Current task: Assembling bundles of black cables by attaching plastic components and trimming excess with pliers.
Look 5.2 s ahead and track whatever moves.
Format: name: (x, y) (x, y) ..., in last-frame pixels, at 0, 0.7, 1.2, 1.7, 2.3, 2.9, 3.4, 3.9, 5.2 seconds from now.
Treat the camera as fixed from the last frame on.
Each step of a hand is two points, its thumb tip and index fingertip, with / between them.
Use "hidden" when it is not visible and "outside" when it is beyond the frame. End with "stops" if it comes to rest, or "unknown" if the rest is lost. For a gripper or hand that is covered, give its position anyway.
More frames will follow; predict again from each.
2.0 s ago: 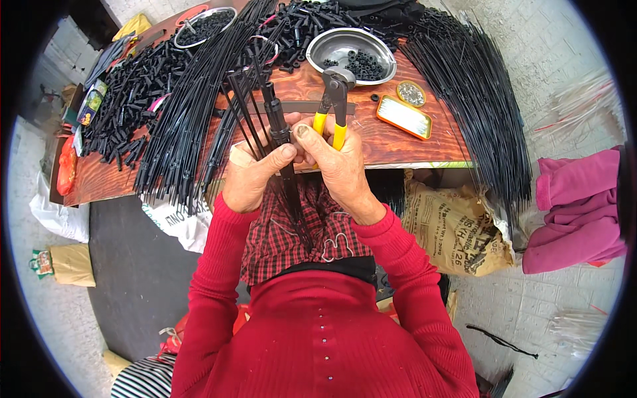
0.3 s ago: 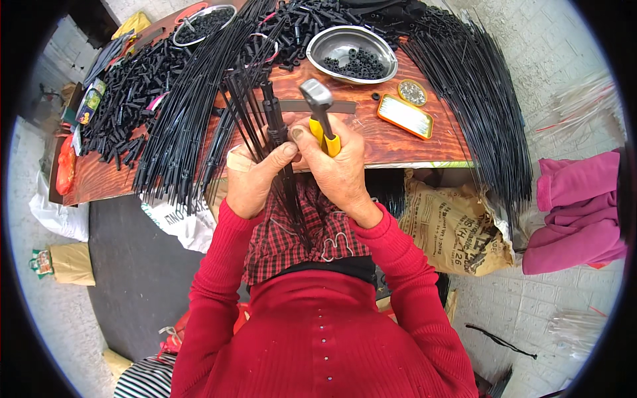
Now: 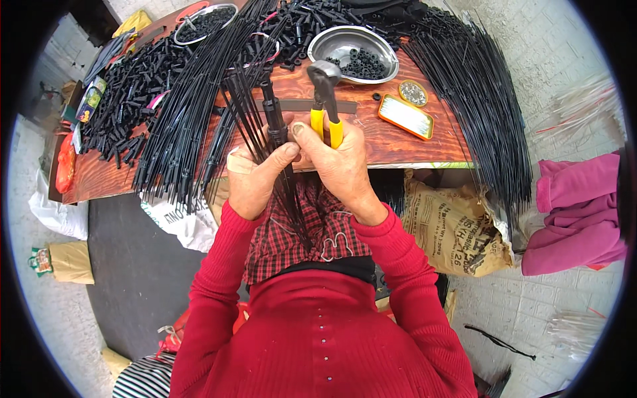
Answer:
yellow-handled cutting pliers: (325, 104) (325, 108) (330, 151) (330, 146) (327, 137) (334, 142) (313, 128) (318, 130) (324, 132)
bundle of black umbrella ribs: (280, 159) (279, 159) (276, 162) (278, 160) (280, 152) (277, 157) (275, 153) (268, 158) (264, 157)
left hand: (292, 147)/(288, 120) (287, 152)/(294, 127) (289, 145)/(288, 110) (295, 143)/(293, 116) (292, 134)/(288, 111) (290, 139)/(286, 114) (281, 129)/(278, 110) (270, 135)/(278, 116) (255, 135)/(271, 111)
right hand: (297, 130)/(295, 129) (304, 127)/(297, 143) (337, 169)/(339, 175) (343, 167)/(341, 165) (349, 150)/(354, 138) (337, 151)/(342, 168) (335, 141)/(340, 135) (341, 139)/(344, 133) (319, 145)/(325, 157)

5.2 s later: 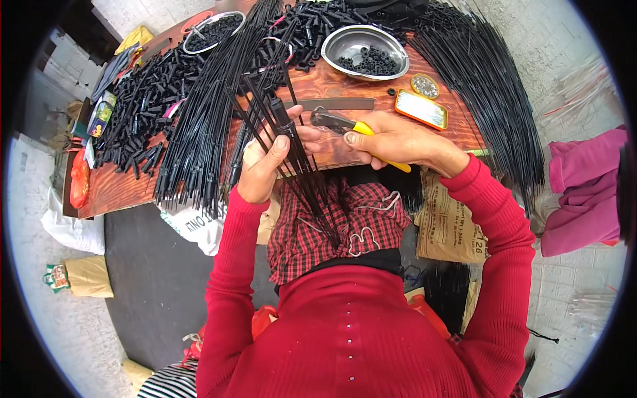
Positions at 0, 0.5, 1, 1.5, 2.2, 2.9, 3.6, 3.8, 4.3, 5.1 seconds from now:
yellow-handled cutting pliers: (350, 128) (349, 131) (360, 137) stops
bundle of black umbrella ribs: (296, 154) (313, 142) (308, 145) (307, 158) (245, 164) (369, 181) (407, 157) (359, 141) (334, 145) (350, 143)
left hand: (287, 133)/(298, 111) (318, 140)/(323, 123) (301, 118)/(315, 107) (298, 127)/(311, 112) (217, 96)/(232, 80) (211, 155)/(221, 139) (338, 212)/(339, 236) (336, 128)/(321, 85) (323, 66)/(330, 59) (338, 93)/(330, 74)
right hand: (347, 141)/(353, 152) (357, 143)/(364, 128) (342, 173)/(335, 166) (323, 187)/(326, 186) (335, 241)/(335, 237) (398, 207)/(395, 160) (385, 147)/(379, 183) (330, 134)/(324, 163) (301, 161)/(317, 145) (367, 68)/(336, 61)

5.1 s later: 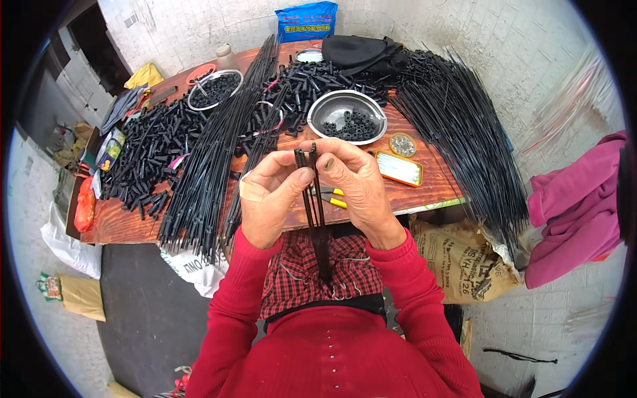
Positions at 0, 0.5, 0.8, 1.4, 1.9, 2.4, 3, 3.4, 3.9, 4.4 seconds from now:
bundle of black umbrella ribs: (316, 214) (321, 215) (326, 219) (352, 234) (343, 252) (340, 229) (330, 232) (331, 232) (326, 230) (324, 229)
left hand: (307, 174)/(302, 157) (299, 163)/(311, 158) (309, 167)/(316, 161) (275, 146)/(275, 131) (219, 201)/(231, 184) (294, 191)/(290, 182) (309, 183)/(308, 178) (310, 185)/(305, 180) (308, 180)/(303, 175) (306, 182)/(299, 177)
right hand: (324, 158)/(305, 148) (328, 160)/(321, 155) (338, 155)/(322, 153) (415, 150)/(378, 164) (466, 237)/(463, 236) (361, 183)/(363, 186) (336, 184)/(333, 174) (334, 183)/(333, 174) (322, 183)/(331, 176) (318, 184)/(324, 180)

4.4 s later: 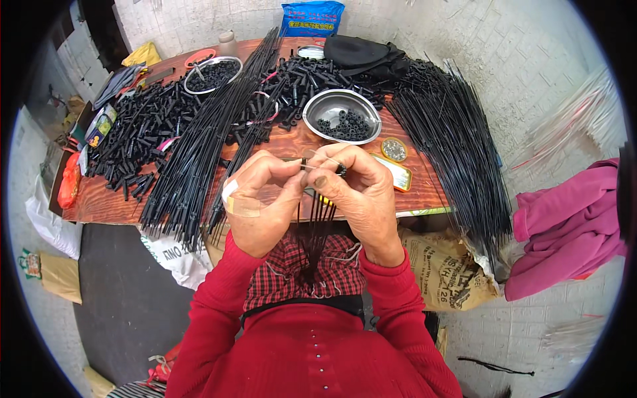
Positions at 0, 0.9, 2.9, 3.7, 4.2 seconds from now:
bundle of black umbrella ribs: (317, 224) (319, 223) (302, 219) stops
left hand: (301, 175)/(295, 169) (306, 173)/(301, 168) (290, 173)/(293, 166) (276, 179)/(285, 180) (273, 169)/(283, 171)
right hand: (315, 178)/(321, 174) (321, 171)/(325, 166) (305, 169)/(308, 163) (309, 174)/(299, 170) (293, 196)/(294, 175)

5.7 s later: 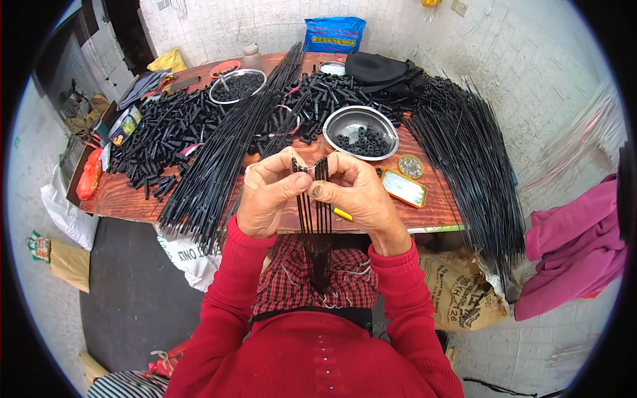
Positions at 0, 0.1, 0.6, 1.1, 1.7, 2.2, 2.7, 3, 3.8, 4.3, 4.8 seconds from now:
bundle of black umbrella ribs: (316, 224) (316, 224) (316, 220) (317, 226) (314, 226) (314, 229) (306, 221) (311, 218) (357, 203) (357, 205) (371, 198)
left hand: (305, 178)/(302, 174) (306, 177)/(302, 173) (305, 174)/(301, 174) (306, 194)/(304, 187) (298, 190)/(302, 180) (280, 191)/(282, 179) (272, 217)/(273, 198) (273, 223)/(282, 193) (310, 141)/(311, 137) (344, 130)/(348, 127) (351, 135)/(351, 129)
right hand: (313, 187)/(316, 178) (311, 190)/(316, 179) (303, 194)/(307, 179) (306, 207)/(314, 194) (301, 201)/(306, 192) (293, 198)/(289, 198) (283, 215)/(280, 209) (302, 211)/(295, 206) (372, 189)/(361, 192) (363, 194)/(361, 194) (388, 185)/(372, 185)

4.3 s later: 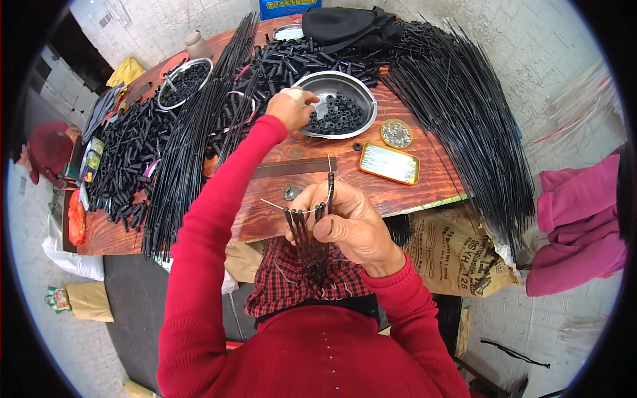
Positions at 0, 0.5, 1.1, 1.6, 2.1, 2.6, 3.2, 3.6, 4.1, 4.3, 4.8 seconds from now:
bundle of black umbrella ribs: (311, 242) (329, 228) (295, 253) (285, 257) (282, 254) (286, 248) (280, 255) (279, 258) (277, 252) (275, 252) (269, 257)
small round black plastic cap: hidden hidden (275, 133) (252, 149) (251, 156) (257, 136) (248, 154) (247, 167) (242, 186) (244, 184) (240, 202)
left hand: (303, 105)/(308, 100) (313, 110)/(313, 101) (263, 137)/(283, 121) (229, 155)/(260, 132) (228, 164)/(256, 136) (241, 141)/(255, 120) (230, 157)/(250, 128) (230, 162)/(255, 140) (223, 176)/(246, 166) (224, 175)/(246, 165) (222, 190)/(243, 181)
right hand: (314, 229)/(316, 221) (349, 209)/(330, 203) (304, 212)/(290, 202) (283, 213)/(268, 195) (279, 215)/(264, 199) (284, 207)/(276, 196) (274, 215)/(258, 200) (267, 218)/(257, 206) (262, 217)/(253, 204) (260, 218)/(251, 204) (260, 231)/(243, 211)

